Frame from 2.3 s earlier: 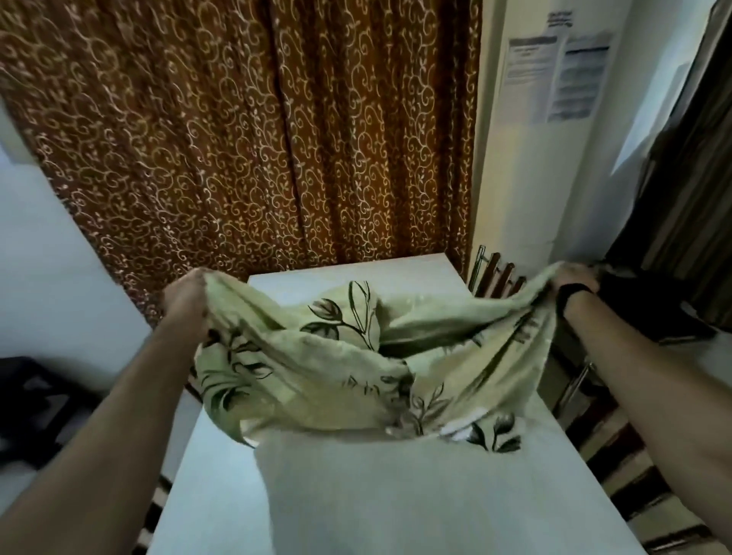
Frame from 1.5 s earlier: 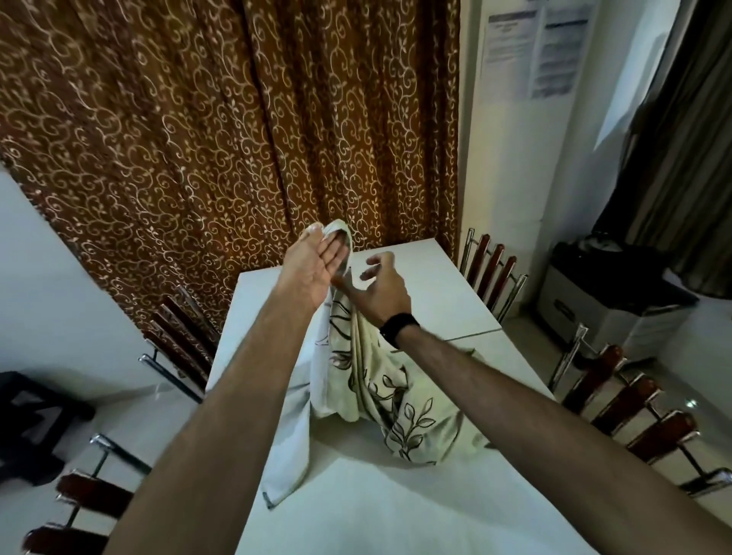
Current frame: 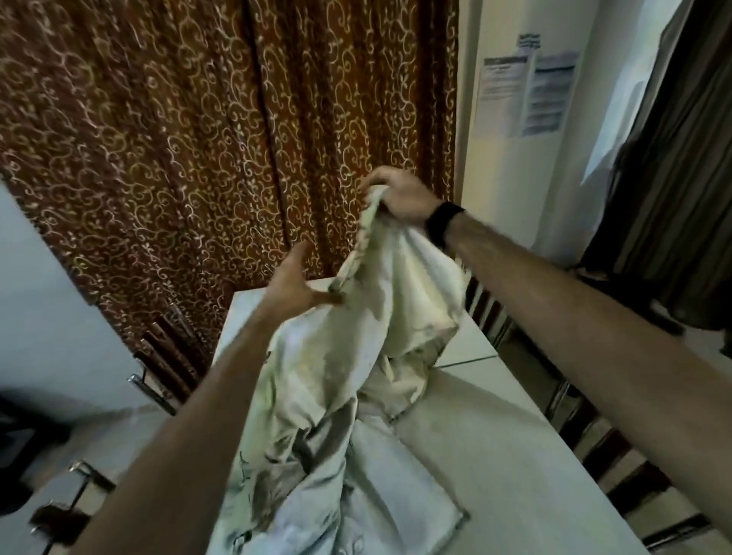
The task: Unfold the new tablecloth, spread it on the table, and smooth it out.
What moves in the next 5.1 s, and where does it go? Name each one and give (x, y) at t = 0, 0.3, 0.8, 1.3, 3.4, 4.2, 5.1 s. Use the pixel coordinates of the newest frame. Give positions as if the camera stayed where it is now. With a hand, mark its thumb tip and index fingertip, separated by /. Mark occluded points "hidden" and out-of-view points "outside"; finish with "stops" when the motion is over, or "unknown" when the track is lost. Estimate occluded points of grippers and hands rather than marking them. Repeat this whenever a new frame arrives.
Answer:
green floral tablecloth: (343, 378) (338, 401) (324, 430) (325, 408) (341, 426) (375, 413) (373, 416)
left hand: (345, 299)/(315, 249) (320, 228)/(316, 220) (294, 312)/(282, 245) (207, 246)/(217, 245) (307, 258)/(302, 252) (340, 312)/(344, 303) (270, 365)/(272, 368)
right hand: (372, 197)/(358, 191) (333, 288)/(334, 232) (304, 290)/(293, 276) (385, 298)/(382, 308) (355, 317)/(366, 246) (366, 261)/(359, 264) (411, 213)/(401, 219)

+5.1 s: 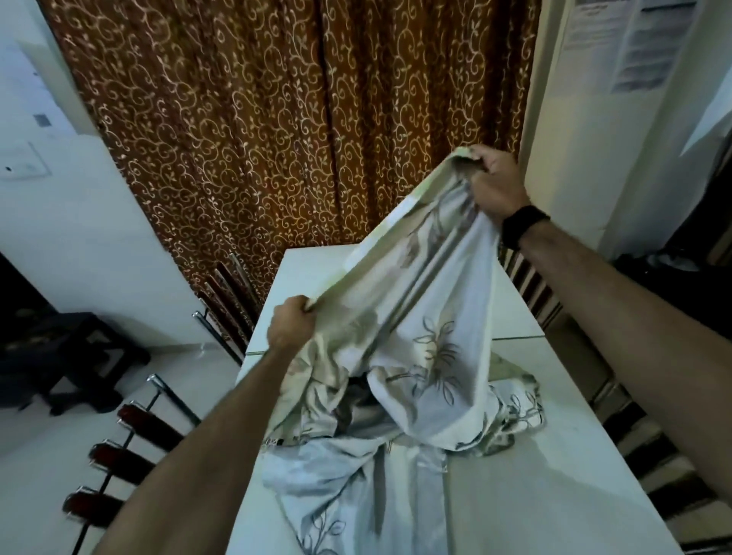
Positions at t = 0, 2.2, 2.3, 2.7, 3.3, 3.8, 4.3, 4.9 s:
green floral tablecloth: (400, 366) (364, 379) (364, 391) (355, 384) (371, 363) (349, 128) (339, 280) (320, 351)
right hand: (458, 164)/(448, 170) (443, 274)/(463, 283) (432, 295)/(461, 307) (416, 409)/(431, 391) (409, 335)/(408, 325) (410, 118)/(420, 105) (467, 337)/(465, 332) (446, 476)/(459, 465)

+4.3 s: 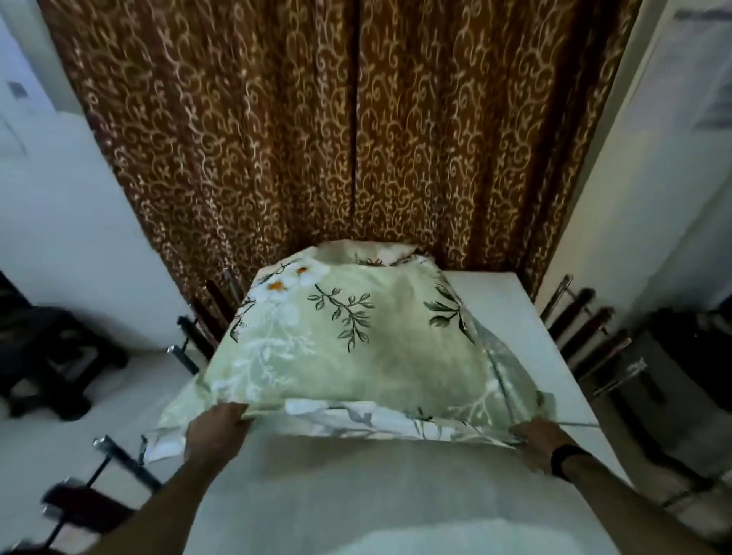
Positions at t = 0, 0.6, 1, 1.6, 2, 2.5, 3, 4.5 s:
green floral tablecloth: (355, 343) (321, 446) (284, 498) outside outside (340, 525) outside outside
left hand: (255, 413)/(250, 415) outside outside outside outside outside outside outside
right hand: (516, 442)/(510, 429) outside outside outside outside outside outside outside

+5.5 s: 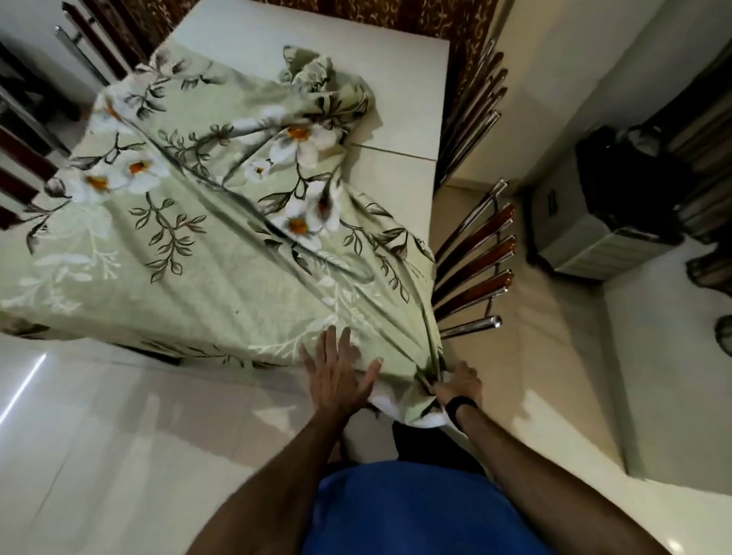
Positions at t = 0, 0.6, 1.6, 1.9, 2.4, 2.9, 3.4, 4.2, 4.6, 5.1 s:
green floral tablecloth: (246, 235) (270, 209) (287, 163) (299, 163) (328, 143) (323, 128) (287, 166) (348, 92) (393, 54) (398, 53)
left hand: (380, 360)/(346, 330) (409, 273)/(404, 260) (377, 173)/(349, 182) (395, 163)/(387, 169) (405, 116)/(369, 131) (382, 99)/(351, 115) (321, 151)/(321, 163) (405, 82)/(381, 106) (443, 71)/(410, 89) (415, 32)/(405, 52)
right hand: (430, 380)/(447, 371) (416, 282)/(413, 282) (439, 135)/(427, 133) (399, 141)/(384, 133) (348, 77)/(326, 47) (350, 62)/(343, 60) (340, 104)/(342, 106) (416, 11)/(400, 35) outside (454, 54)/(447, 59)

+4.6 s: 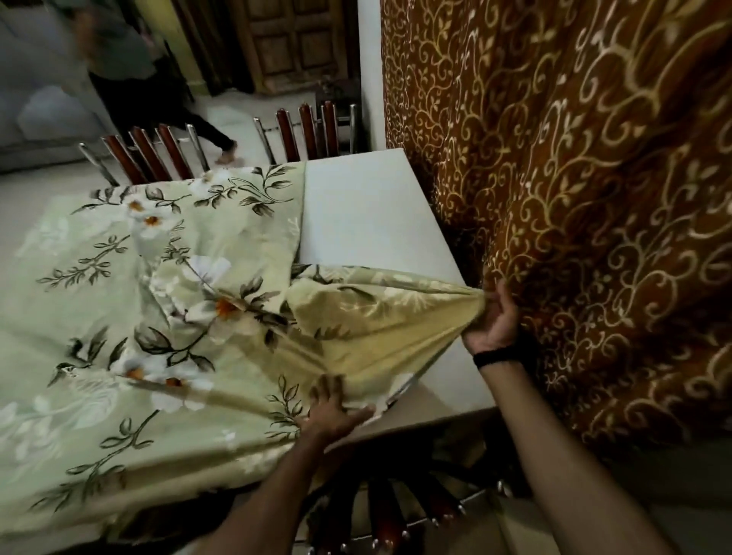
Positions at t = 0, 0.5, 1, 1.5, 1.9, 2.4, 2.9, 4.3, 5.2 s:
green floral tablecloth: (200, 326) (196, 330) (192, 323) (254, 308) (282, 302) (297, 296) (304, 301) (231, 337) (81, 346)
left hand: (374, 409)/(334, 374) (370, 335)/(342, 338) (293, 314)/(271, 299) (298, 303)/(263, 311) (326, 290)/(295, 291) (342, 288)/(307, 280) (359, 314)/(331, 303) (169, 461)/(144, 444) outside
right hand: (489, 278)/(468, 275) (373, 412)/(362, 405) (318, 294)/(337, 297) (467, 277)/(470, 283) (415, 233)/(418, 229) (397, 313)/(404, 278) (435, 315)/(461, 294) (234, 462)/(234, 406) outside/(12, 428)

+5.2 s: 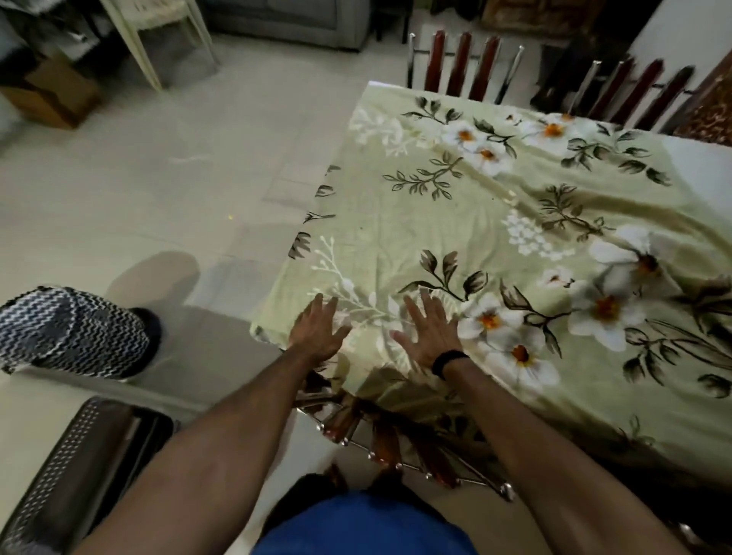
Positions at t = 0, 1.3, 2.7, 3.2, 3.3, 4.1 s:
green floral tablecloth: (515, 252) (446, 206) (446, 107) (459, 49) (459, 48) (551, 45)
left hand: (349, 323)/(333, 296) (316, 204)/(327, 194) (396, 85)/(394, 93) (395, 60)/(395, 68) (413, 51)/(414, 60) (605, 47)/(614, 55)
right hand: (391, 330)/(407, 294) (325, 234)/(355, 214) (363, 87)/(384, 95) (385, 68)/(393, 81) (405, 72)/(415, 81) (549, 77)/(556, 90)

